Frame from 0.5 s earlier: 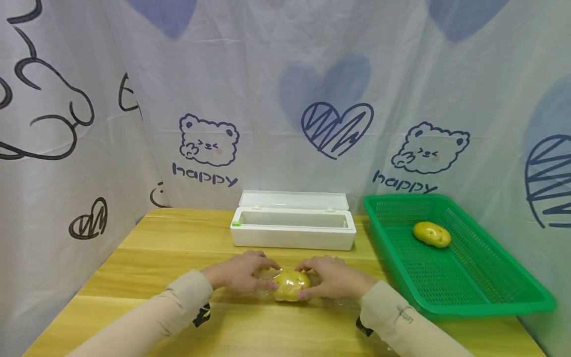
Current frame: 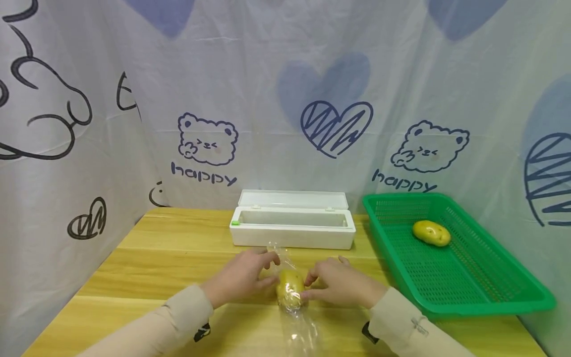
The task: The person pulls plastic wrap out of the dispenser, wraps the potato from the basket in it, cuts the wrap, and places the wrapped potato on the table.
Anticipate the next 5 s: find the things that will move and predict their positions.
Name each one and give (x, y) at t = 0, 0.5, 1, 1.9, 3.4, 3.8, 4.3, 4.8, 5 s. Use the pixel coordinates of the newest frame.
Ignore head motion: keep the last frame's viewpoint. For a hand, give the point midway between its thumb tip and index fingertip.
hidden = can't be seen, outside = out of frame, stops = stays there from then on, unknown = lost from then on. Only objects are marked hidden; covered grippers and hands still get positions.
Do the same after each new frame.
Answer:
left hand: (278, 269) (281, 275) (271, 338) (271, 345) (279, 288) (281, 280) (281, 275) (281, 280) (283, 286)
right hand: (299, 287) (303, 292) (301, 337) (297, 335) (295, 289) (295, 281) (295, 279) (294, 282) (294, 289)

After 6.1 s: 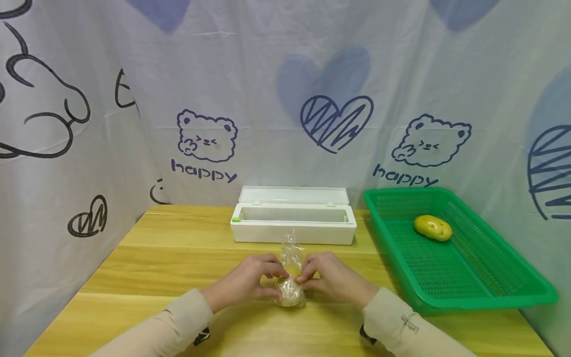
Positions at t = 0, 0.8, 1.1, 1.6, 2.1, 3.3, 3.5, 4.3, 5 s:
yellow potato in plastic wrap: (291, 287) (289, 286) (289, 286) (287, 286) (291, 283) (294, 280) stops
left hand: (284, 282) (282, 278) (281, 277) (274, 270) (280, 285) (286, 268) (286, 266) (276, 315) (276, 317)
right hand: (295, 280) (296, 279) (295, 274) (295, 274) (301, 275) (300, 274) (299, 272) (300, 318) (297, 317)

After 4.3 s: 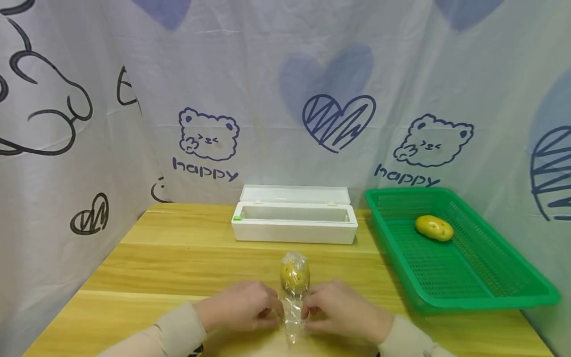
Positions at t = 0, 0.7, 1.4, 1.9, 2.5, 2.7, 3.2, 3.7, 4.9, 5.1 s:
left hand: (277, 314) (277, 316) (283, 289) (283, 272) (285, 266) (287, 264) (289, 266) stops
right hand: (301, 317) (298, 316) (300, 289) (298, 269) (298, 265) (298, 263) (296, 267) (295, 264) (299, 271) (299, 276)

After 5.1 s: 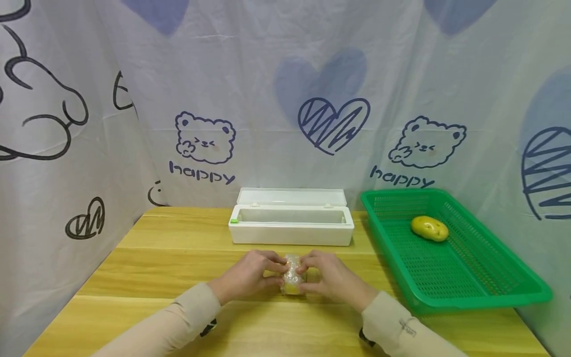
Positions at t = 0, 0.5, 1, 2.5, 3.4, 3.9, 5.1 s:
left hand: (286, 271) (286, 267) (286, 259) (286, 268) (286, 271) (287, 271) (291, 271)
right hand: (296, 277) (295, 276) (299, 261) (298, 271) (300, 272) (300, 273) (297, 279)

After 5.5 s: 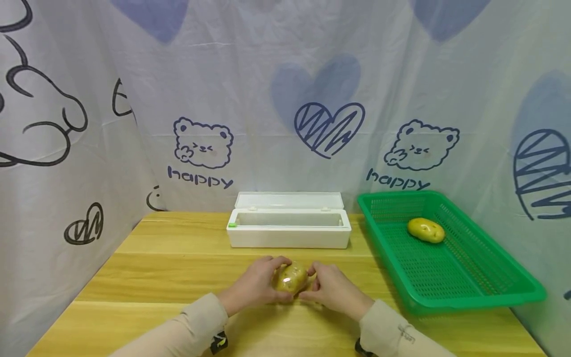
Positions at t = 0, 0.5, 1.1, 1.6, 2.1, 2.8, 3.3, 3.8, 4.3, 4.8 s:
yellow potato in plastic wrap: (291, 279) (277, 271) (223, 231) (197, 222) (182, 225) (183, 232) stops
left hand: (290, 275) (275, 265) (227, 228) (203, 217) (188, 220) (186, 229) (186, 229) (187, 226) (190, 221) (201, 215)
right hand: (300, 282) (301, 281) (308, 265) (314, 261) (316, 261) (315, 265) (315, 267) (315, 267) (317, 266) (320, 261)

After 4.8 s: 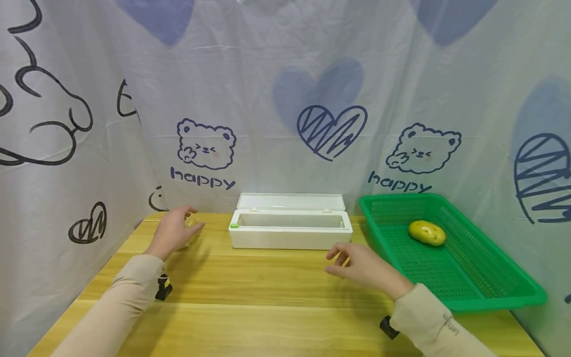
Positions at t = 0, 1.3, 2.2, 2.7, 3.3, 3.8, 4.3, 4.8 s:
left hand: (203, 216) (243, 221) (249, 224) (249, 220) (247, 221) (247, 219) (244, 218) (243, 218)
right hand: (322, 262) (337, 223) (333, 224) (335, 220) stops

